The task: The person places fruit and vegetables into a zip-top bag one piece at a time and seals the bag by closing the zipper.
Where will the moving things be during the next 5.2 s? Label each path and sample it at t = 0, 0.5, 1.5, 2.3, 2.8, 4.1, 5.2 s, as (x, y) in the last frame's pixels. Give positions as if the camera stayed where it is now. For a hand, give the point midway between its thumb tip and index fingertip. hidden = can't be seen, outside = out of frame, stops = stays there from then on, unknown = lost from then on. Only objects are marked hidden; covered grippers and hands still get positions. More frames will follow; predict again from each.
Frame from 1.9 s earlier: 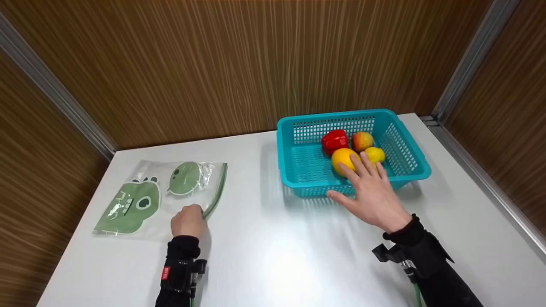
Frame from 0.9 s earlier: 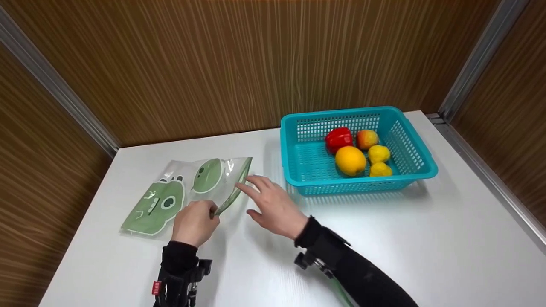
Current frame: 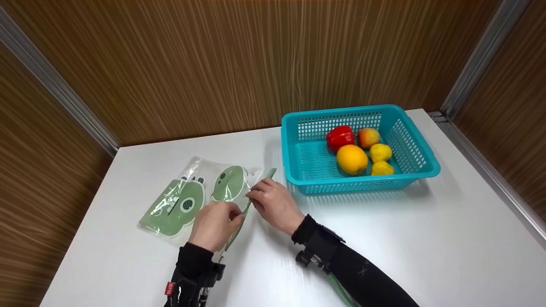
clear zip-top bag with green cartoon print: (205, 200) (204, 198) (205, 198) (203, 197) (206, 186) (211, 184) (211, 183)
left hand: (247, 215) (244, 212) (249, 212) (243, 208) (223, 194) (225, 186) (230, 190)
right hand: (254, 195) (254, 189) (254, 204) (260, 205) (267, 212) (272, 210) (306, 168)

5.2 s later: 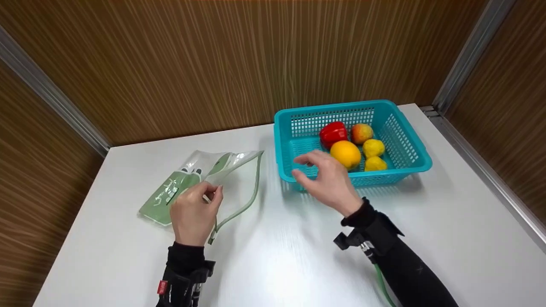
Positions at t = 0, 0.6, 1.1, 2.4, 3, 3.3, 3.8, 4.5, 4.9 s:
small yellow pear: (375, 165) hidden hidden (367, 165) (368, 156) (363, 152) (334, 161) (278, 179) (244, 196)
right hand: (299, 166) (352, 147) (367, 150) (366, 168) (366, 159) (356, 152) (329, 159) (274, 178) (243, 195)

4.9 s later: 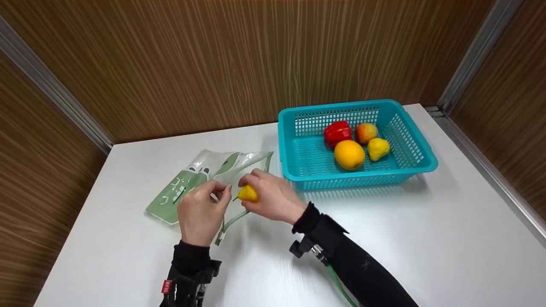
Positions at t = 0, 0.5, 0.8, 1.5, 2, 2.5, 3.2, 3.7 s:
small yellow pear: (248, 194) (246, 206) (245, 203) (243, 197) (229, 188) stops
right hand: (247, 193) (246, 202) (246, 200) (246, 194) (253, 193) (257, 189) (286, 169) (327, 151)

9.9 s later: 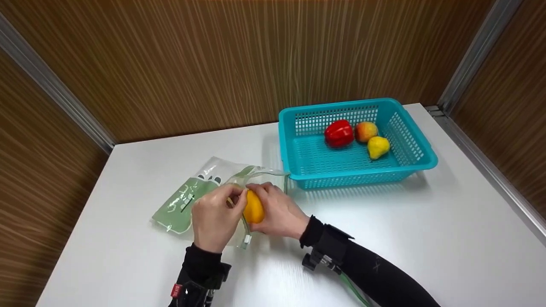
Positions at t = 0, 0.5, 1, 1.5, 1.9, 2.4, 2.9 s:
left hand: (248, 191) (248, 191) (244, 190) (235, 186) stops
right hand: (252, 203) (252, 203) (248, 201) (258, 201) (269, 196) (296, 177) (328, 149)

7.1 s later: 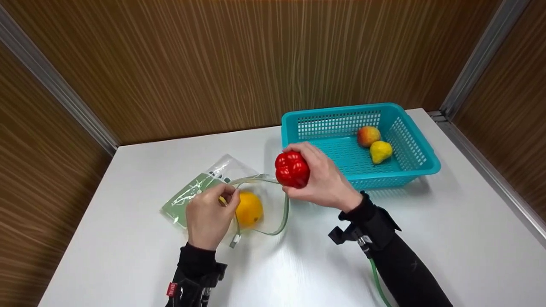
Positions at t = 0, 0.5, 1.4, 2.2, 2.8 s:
large orange: (247, 209) (247, 209) (247, 209) (247, 209) (236, 215)
red bell pepper: hidden (287, 182) (272, 207) (265, 216) (254, 212)

